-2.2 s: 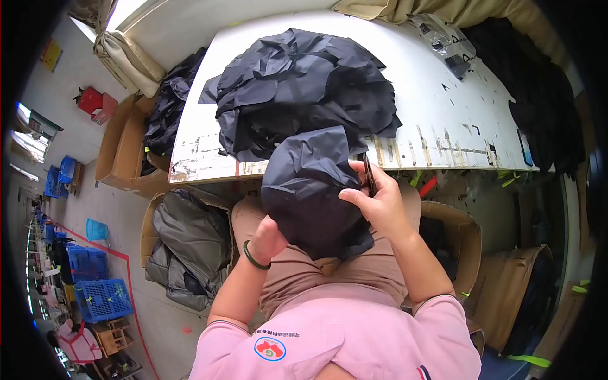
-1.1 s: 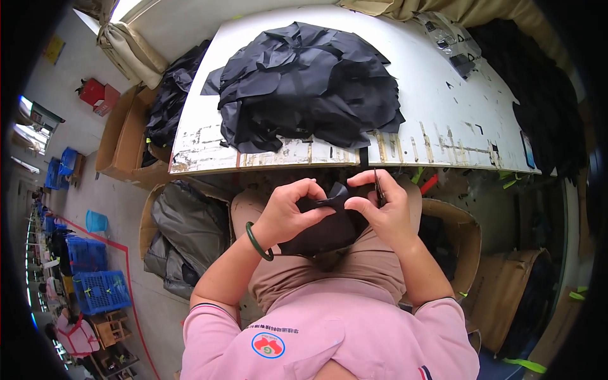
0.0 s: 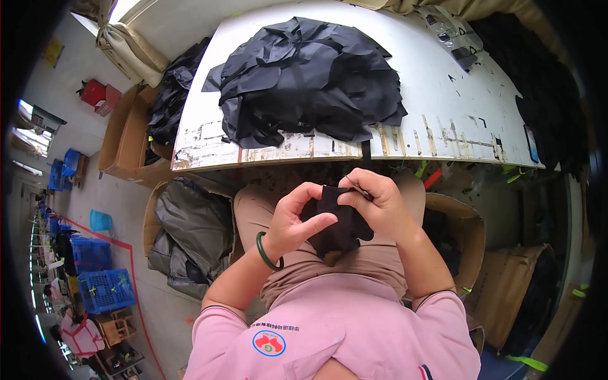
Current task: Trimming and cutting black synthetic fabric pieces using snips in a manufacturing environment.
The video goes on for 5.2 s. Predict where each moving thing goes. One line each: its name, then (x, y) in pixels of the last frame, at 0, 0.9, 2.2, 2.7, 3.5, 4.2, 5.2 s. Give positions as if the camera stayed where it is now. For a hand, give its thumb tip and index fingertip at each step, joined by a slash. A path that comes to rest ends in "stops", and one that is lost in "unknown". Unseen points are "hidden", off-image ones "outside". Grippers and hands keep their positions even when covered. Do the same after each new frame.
metal thread snips: (359, 189) (354, 187) (333, 217) (336, 217) (345, 220) (348, 229) (341, 249)
black fabric piece: (336, 220) (334, 224) (328, 199) (331, 199) (330, 218) (331, 226) (318, 263)
left hand: (332, 218)/(330, 202) (323, 213)/(323, 207) (321, 215)/(314, 211) (324, 217)/(317, 214) (321, 225)/(319, 221) (324, 244)/(324, 238) (315, 260)/(322, 257)
right hand: (341, 199)/(346, 193) (335, 204)/(331, 197) (322, 231)/(338, 228) (327, 229)/(339, 228) (340, 233)/(348, 236) (344, 244)/(362, 238) (345, 266)/(357, 252)

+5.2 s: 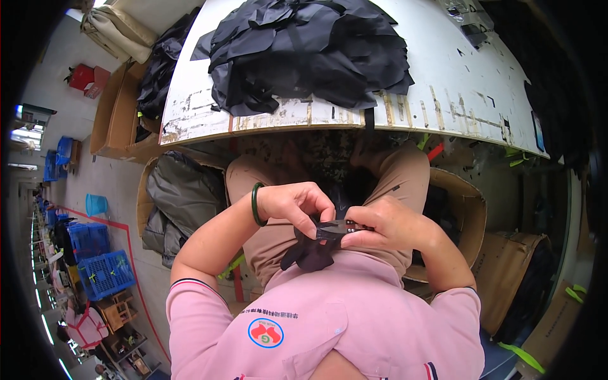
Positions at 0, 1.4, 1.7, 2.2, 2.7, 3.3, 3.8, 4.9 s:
metal thread snips: (342, 227) (353, 202) (356, 199) (498, 205) (462, 282) (464, 163) (337, 224) (373, 162)
black fabric piece: (316, 243) (335, 204) (333, 203) (414, 190) (443, 245) hidden hidden hidden
black fabric piece: hidden hidden hidden hidden hidden (293, 68) (222, 205) (353, 128)
left hand: (314, 240)/(322, 236) (333, 206)/(338, 198) (334, 206)/(337, 199) (294, 90)/(287, 75) (265, 37)/(261, 22) (243, 89)/(247, 87) (209, 158)/(221, 161) (317, 164)/(318, 136)
right hand: (346, 246)/(359, 230) (344, 222)/(363, 212) (350, 220)/(369, 208) (488, 205)/(494, 208) (460, 288)/(467, 286) (452, 160)/(447, 152) (295, 265)/(286, 170) (334, 162)/(354, 154)

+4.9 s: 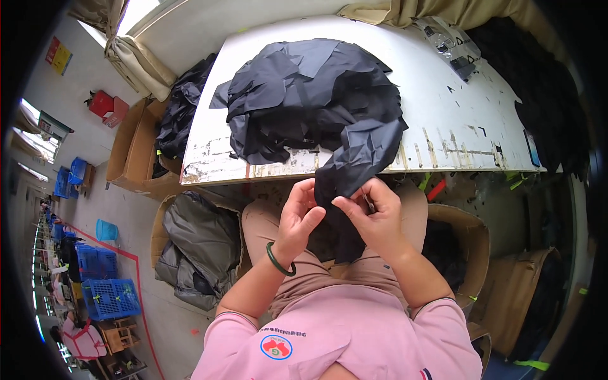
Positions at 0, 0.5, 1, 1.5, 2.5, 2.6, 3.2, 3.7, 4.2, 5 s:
metal thread snips: (369, 202) (383, 194) (381, 195) (355, 210) (358, 217) (359, 217) (356, 206) (357, 202) (359, 208) (346, 215)
black fabric piece: (351, 176) (340, 179) (322, 198) (331, 224) (334, 228) (335, 231) (339, 240) (338, 245) (331, 245) (327, 225)
left hand: (322, 206)/(323, 183) (318, 200)/(320, 187) (310, 208)/(307, 197) (322, 211)/(323, 201) (328, 213)/(326, 204) (321, 215)/(325, 211) (330, 232)/(330, 228) (334, 244)/(333, 241) (322, 232)/(328, 220) (319, 213)/(315, 214)
right hand: (337, 204)/(353, 197) (349, 194)/(377, 184) (360, 191)/(371, 178) (340, 213)/(349, 202) (340, 229)/(346, 222) (340, 229)/(346, 222) (340, 224)/(350, 222) (341, 215)/(343, 209) (338, 224)/(338, 218) (342, 226)/(347, 222)

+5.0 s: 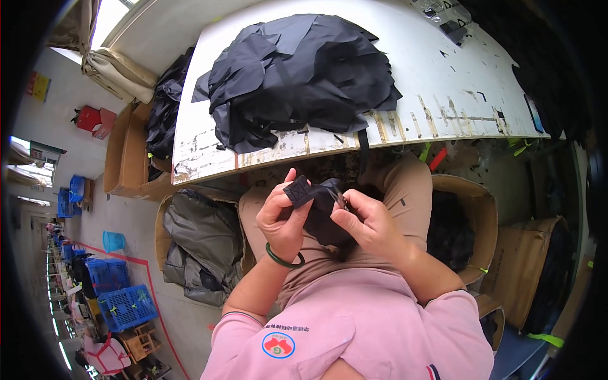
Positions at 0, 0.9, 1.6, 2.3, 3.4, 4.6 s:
metal thread snips: (339, 199) (326, 210) (333, 212) (348, 213) (351, 233) (355, 227)
black fabric piece: (321, 211) (322, 198) (323, 201) (326, 232) (319, 253) (321, 248)
left hand: (310, 199)/(307, 200) (316, 206)/(312, 210) (321, 213)/(317, 214) (321, 226)/(320, 223) (316, 249)/(323, 243) (327, 242)/(332, 235)
right hand: (335, 212)/(342, 206) (317, 227)/(336, 221) (322, 227)/(340, 222) (344, 232)/(365, 225) (353, 251)/(368, 235) (353, 250)/(366, 234)

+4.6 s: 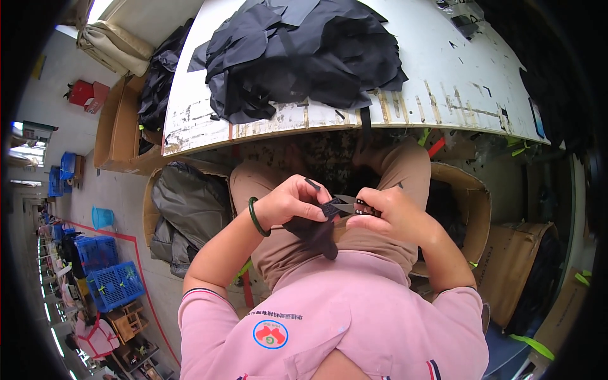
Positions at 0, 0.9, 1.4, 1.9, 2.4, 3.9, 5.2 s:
metal thread snips: (353, 206) (347, 201) (354, 198) (346, 200) (359, 179) hidden (486, 143)
black fabric piece: (317, 226) (331, 211) (331, 211) (332, 209) (337, 213) hidden hidden
left hand: (324, 220)/(329, 213) (333, 206)/(334, 202) (328, 205)/(332, 201) (329, 206)/(331, 203) (326, 209)/(327, 203) (243, 43)/(235, 30) (142, 31)/(175, 15)
right hand: (351, 231)/(365, 214) (342, 218)/(364, 207) (349, 213)/(371, 203) (340, 218)/(359, 204) (348, 189)/(350, 181) (488, 236)/(486, 242) (460, 120)/(465, 80)

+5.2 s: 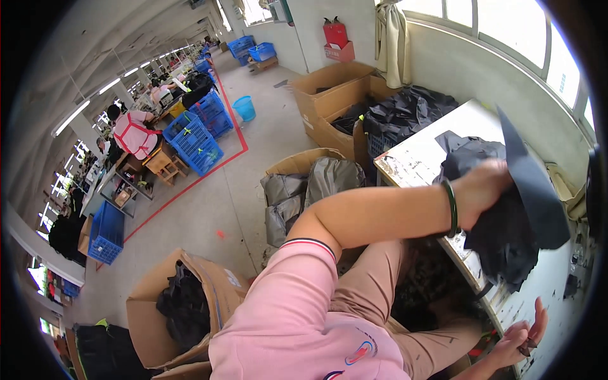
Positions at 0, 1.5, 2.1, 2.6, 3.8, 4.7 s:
metal thread snips: (525, 348) (511, 312) (518, 323) (508, 312) (469, 308) (470, 293)
black fabric piece: (530, 190) (467, 304) (477, 299) (468, 298) (447, 312) (446, 314)
left hand: (519, 161)/(529, 178) (459, 297)/(463, 295) (464, 280)/(475, 270) (449, 285)/(468, 266) (454, 291)/(458, 289) (451, 296)/(455, 293)
right hand: (529, 326)/(545, 312) (509, 302)/(500, 306) (514, 313)/(515, 310) (503, 302)/(508, 299) (459, 301)/(464, 303) (456, 293)/(462, 287)

